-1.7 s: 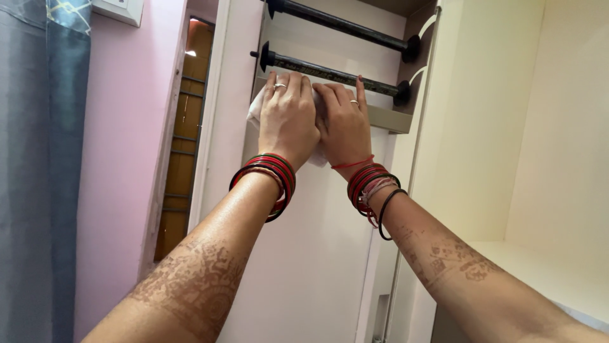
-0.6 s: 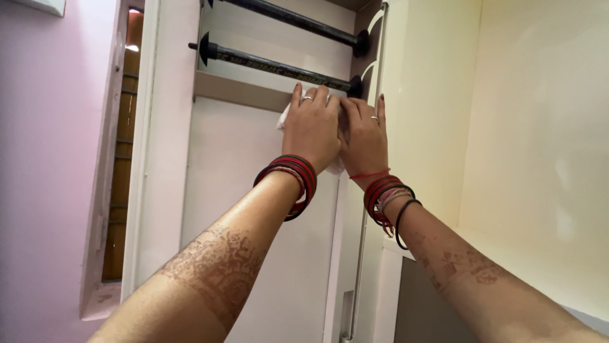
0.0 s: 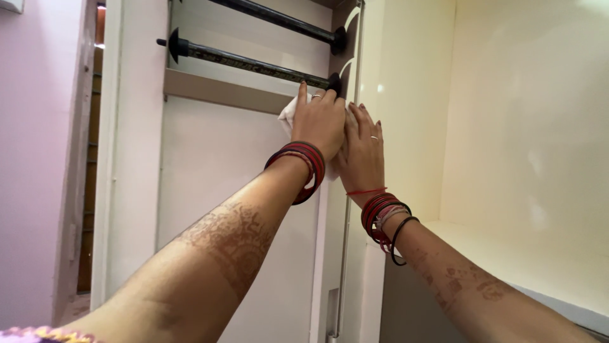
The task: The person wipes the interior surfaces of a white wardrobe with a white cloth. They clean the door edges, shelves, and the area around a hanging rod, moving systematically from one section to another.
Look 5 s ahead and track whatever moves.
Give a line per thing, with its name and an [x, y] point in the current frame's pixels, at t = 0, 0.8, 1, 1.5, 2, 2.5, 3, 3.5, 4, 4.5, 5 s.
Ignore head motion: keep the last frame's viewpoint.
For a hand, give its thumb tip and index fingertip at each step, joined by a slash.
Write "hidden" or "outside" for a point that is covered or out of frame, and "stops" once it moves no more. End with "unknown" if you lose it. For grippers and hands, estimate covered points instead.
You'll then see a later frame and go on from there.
white cloth: [303, 114] [304, 108] [295, 110] [274, 110] [243, 100] [212, 99] [158, 92] [143, 86] [123, 87] [164, 74] [153, 12]
left hand: [336, 116]/[338, 107] [341, 118]/[342, 100] [327, 122]/[331, 102] [309, 124]/[312, 101] [277, 128]/[285, 94] [258, 116]/[260, 91] [212, 122]/[217, 80] [186, 103]/[189, 81] [179, 84]/[181, 71] [160, 77]/[161, 70] [114, 8]/outside
right hand: [336, 137]/[345, 107] [323, 145]/[346, 107] [311, 148]/[332, 111] [295, 149]/[315, 108] [267, 141]/[285, 98] [244, 142]/[260, 96] [212, 141]/[217, 89] [191, 136]/[198, 83] [179, 135]/[188, 74] [162, 139]/[170, 72] [170, 114]/[190, 54]

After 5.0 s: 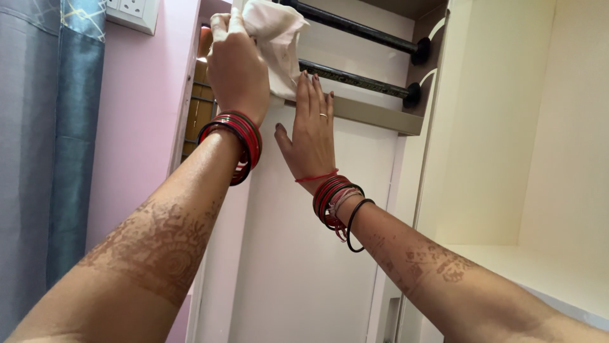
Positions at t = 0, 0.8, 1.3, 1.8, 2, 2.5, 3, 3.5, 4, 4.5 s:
white cloth: [275, 40] [284, 87] [281, 91] [278, 97] [274, 107] [307, 132] [393, 126] [389, 144] [409, 182] [428, 183]
left hand: [247, 41]/[236, 13] [268, 68]/[253, 61] [258, 73]/[258, 61] [257, 80]/[258, 67] [252, 91]/[253, 82] [284, 111]/[284, 98] [388, 103]/[395, 92] [431, 143]/[432, 139] [410, 169]/[418, 155] [445, 179]/[437, 150]
right hand: [280, 127]/[304, 74] [289, 128]/[305, 77] [292, 139]/[306, 84] [292, 145]/[303, 91] [294, 143]/[306, 90] [322, 151]/[339, 101] [372, 151]/[409, 105] [411, 180]/[451, 146] [419, 212]/[446, 165] [417, 221]/[449, 182]

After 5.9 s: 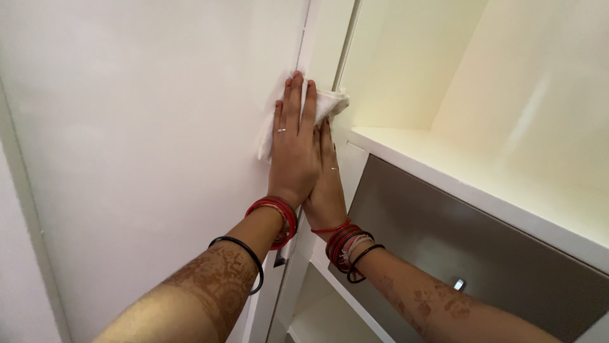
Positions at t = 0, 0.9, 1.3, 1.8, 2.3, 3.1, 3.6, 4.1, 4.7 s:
white cloth: [306, 112] [279, 162] [274, 182] [271, 212] [270, 237] [264, 298] outside outside outside
left hand: [320, 123]/[309, 80] [295, 171]/[281, 135] [289, 190]/[281, 156] [284, 217]/[267, 184] [284, 243]/[274, 211] [257, 324]/[245, 279] outside outside outside/[355, 342]
right hand: [289, 164]/[324, 119] [264, 212]/[293, 168] [260, 232]/[283, 186] [259, 260]/[279, 216] [262, 291]/[279, 242] outside/[264, 310] outside outside outside

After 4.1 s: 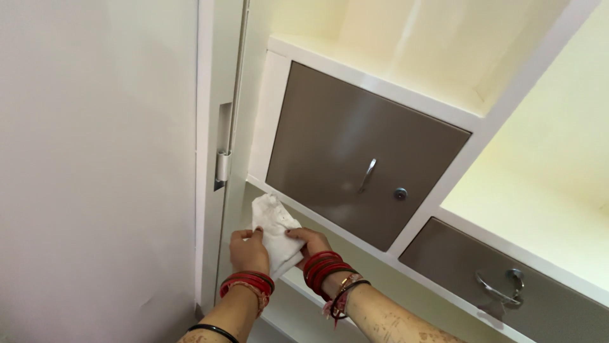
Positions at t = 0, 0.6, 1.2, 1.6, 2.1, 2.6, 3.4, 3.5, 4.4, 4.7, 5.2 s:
white cloth: [276, 233] [290, 228] [276, 210] [270, 201] [277, 179] [279, 188] [293, 196] [294, 195] [296, 200] [298, 202] [308, 205]
left hand: [257, 230]/[255, 236] [274, 217]/[284, 214] [260, 207]/[270, 205] [257, 200]/[264, 198] [271, 181]/[276, 179] [274, 185]/[277, 181] [284, 190]/[290, 188] [285, 190]/[290, 189] [288, 196]/[296, 194] [291, 196]/[300, 195] [300, 197]/[311, 196]
right hand: [290, 229]/[285, 228] [301, 218]/[292, 223] [294, 216]/[287, 234] [295, 206]/[287, 204] [291, 191]/[286, 191] [293, 195]/[292, 194] [312, 207]/[310, 205] [312, 206]/[312, 204] [316, 210]/[315, 207] [318, 211]/[318, 209] [329, 218]/[329, 213]

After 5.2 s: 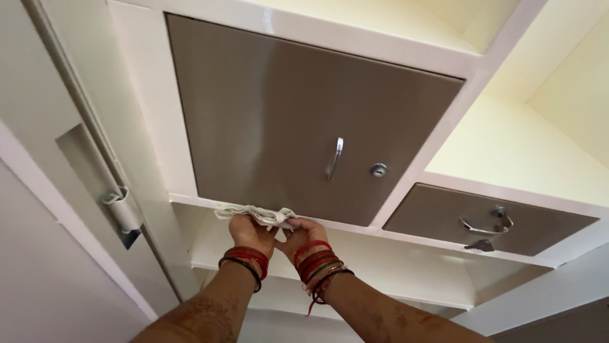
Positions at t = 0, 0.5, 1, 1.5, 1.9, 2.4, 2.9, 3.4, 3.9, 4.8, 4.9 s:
white cloth: [257, 215] [277, 219] [304, 218] [340, 223] [367, 229] [380, 235] [414, 243] [440, 250] [447, 251] [500, 260] [502, 259]
left hand: [242, 209]/[256, 200] [268, 214]/[278, 209] [297, 216]/[306, 209] [331, 219]/[341, 215] [356, 224]/[364, 220] [372, 228]/[382, 225] [409, 239]/[416, 236] [434, 244]/[443, 239] [448, 242]/[453, 236] [522, 270]/[506, 255] [522, 269]/[508, 256]
right hand: [292, 221]/[290, 213] [313, 224]/[311, 217] [339, 225]/[336, 217] [372, 229]/[369, 221] [402, 235]/[399, 230] [416, 241]/[411, 233] [453, 247]/[444, 241] [475, 254]/[466, 247] [487, 256]/[475, 250] [544, 267]/[528, 256] [546, 265]/[534, 256]

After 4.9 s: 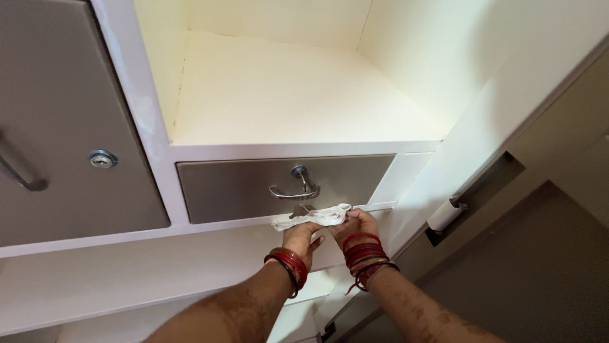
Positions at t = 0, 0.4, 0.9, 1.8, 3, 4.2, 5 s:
white cloth: [311, 217] [326, 213] [351, 210] [371, 206] [381, 180] [374, 135] [345, 167]
left hand: [322, 223]/[314, 213] [334, 217]/[331, 210] [359, 214]/[361, 212] [378, 207]/[378, 209] [401, 183]/[399, 185] [376, 133]/[381, 143] [344, 166]/[345, 174]
right hand: [350, 210]/[343, 204] [361, 207]/[355, 203] [387, 207]/[380, 201] [393, 209]/[379, 204] [417, 191]/[408, 202] [404, 139]/[403, 150] [364, 173]/[366, 175]

